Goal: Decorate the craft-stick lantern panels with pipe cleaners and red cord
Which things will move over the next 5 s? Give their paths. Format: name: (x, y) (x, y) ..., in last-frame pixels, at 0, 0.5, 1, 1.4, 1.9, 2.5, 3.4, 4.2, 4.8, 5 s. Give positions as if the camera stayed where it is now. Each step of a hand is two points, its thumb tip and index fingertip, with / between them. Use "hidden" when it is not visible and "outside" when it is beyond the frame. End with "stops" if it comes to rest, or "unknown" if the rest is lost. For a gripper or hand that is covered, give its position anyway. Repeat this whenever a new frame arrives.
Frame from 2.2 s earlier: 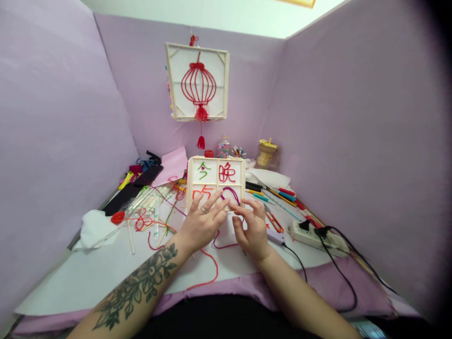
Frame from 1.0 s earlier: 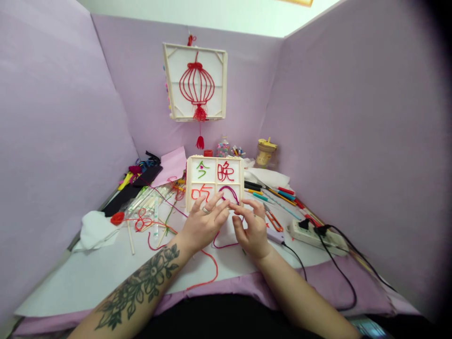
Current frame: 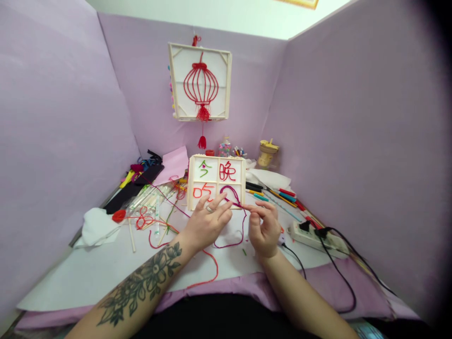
lilac hot glue gun: (281, 241) (281, 241) (281, 241) (257, 224) (259, 209) (252, 214) (258, 211) stops
right hand: (254, 215)/(248, 211) (241, 215)/(239, 207) (260, 217)/(258, 213) (265, 233)/(263, 226) (254, 221)/(256, 227) (252, 223)/(248, 218) (256, 222)/(257, 223) stops

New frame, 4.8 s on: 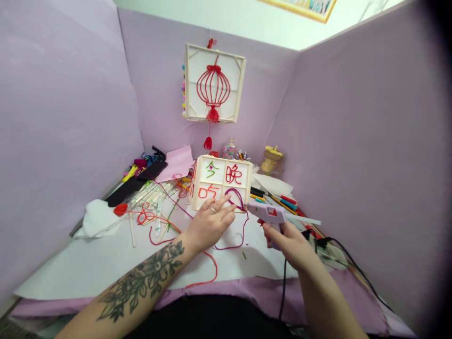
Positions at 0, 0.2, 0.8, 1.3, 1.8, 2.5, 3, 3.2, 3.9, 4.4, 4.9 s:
lilac hot glue gun: (268, 214) (266, 213) (267, 215) (271, 210) (262, 202) (261, 202) (262, 203) (262, 204) (264, 210) (266, 213) (263, 209)
right hand: (261, 224)/(259, 223) (260, 224)/(258, 224) (260, 227)/(260, 227) (263, 218)/(260, 220) (252, 209)/(253, 216) (251, 209)/(254, 219) (253, 210)/(256, 224) (254, 212)/(257, 227) (256, 216)/(258, 226) (259, 222)/(262, 228) (254, 216)/(259, 222)

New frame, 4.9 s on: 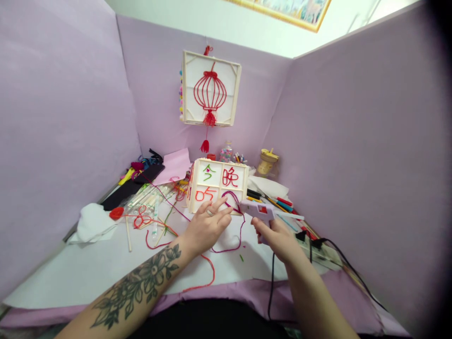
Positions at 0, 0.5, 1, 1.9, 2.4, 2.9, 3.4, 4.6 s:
lilac hot glue gun: (259, 211) (260, 211) (261, 212) (260, 206) (259, 204) (258, 202) (257, 200) (257, 196)
right hand: (251, 219)/(256, 225) (253, 218)/(257, 225) (253, 221)/(257, 227) (251, 215)/(252, 219) (251, 213)/(253, 218) (249, 211)/(253, 216) (249, 209)/(252, 213) (250, 206)/(253, 209)

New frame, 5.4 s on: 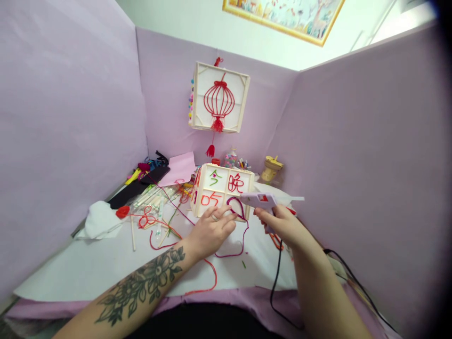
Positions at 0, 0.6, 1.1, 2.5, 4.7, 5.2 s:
lilac hot glue gun: (261, 201) (252, 202) (284, 203) (266, 218) (255, 213) (255, 212)
purple cord: (243, 216) (241, 217) (244, 217) (254, 215) (245, 216) (245, 216)
right hand: (253, 210)/(256, 215) (248, 212)/(250, 216) (272, 208)/(268, 212) (247, 223)/(247, 222) (244, 216)/(245, 215) (244, 216)/(244, 217)

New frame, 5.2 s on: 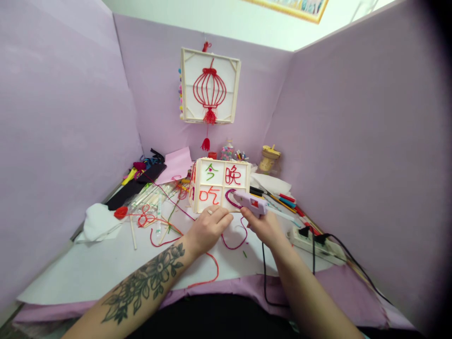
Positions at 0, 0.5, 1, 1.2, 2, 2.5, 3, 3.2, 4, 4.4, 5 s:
lilac hot glue gun: (253, 203) (256, 204) (258, 205) (258, 207) (261, 215) (261, 216) (252, 209) (283, 205) (272, 229) stops
purple cord: (238, 207) (238, 207) (238, 207) (238, 207) (238, 207) (238, 207) (238, 207) (238, 207) (250, 207) stops
left hand: (227, 220)/(234, 218) (227, 220)/(234, 218) (227, 220)/(234, 218) (227, 220)/(234, 218) (227, 219)/(234, 218) (227, 220)/(234, 218) (228, 221)/(233, 220) (227, 219)/(233, 219) (227, 215)/(236, 212) (224, 213)/(238, 204) (225, 214)/(238, 206)

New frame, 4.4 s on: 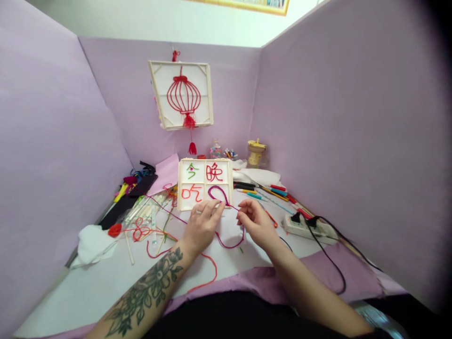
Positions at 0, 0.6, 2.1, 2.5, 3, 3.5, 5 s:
purple cord: (230, 205) (228, 204) (220, 197) (221, 201) (221, 201) (222, 200) (226, 201)
right hand: (238, 213)/(239, 208) (239, 207)/(237, 207) (224, 192)/(220, 195) (224, 191)/(220, 194) (226, 189)/(221, 193) (228, 190)/(223, 192) (237, 206)/(233, 200)

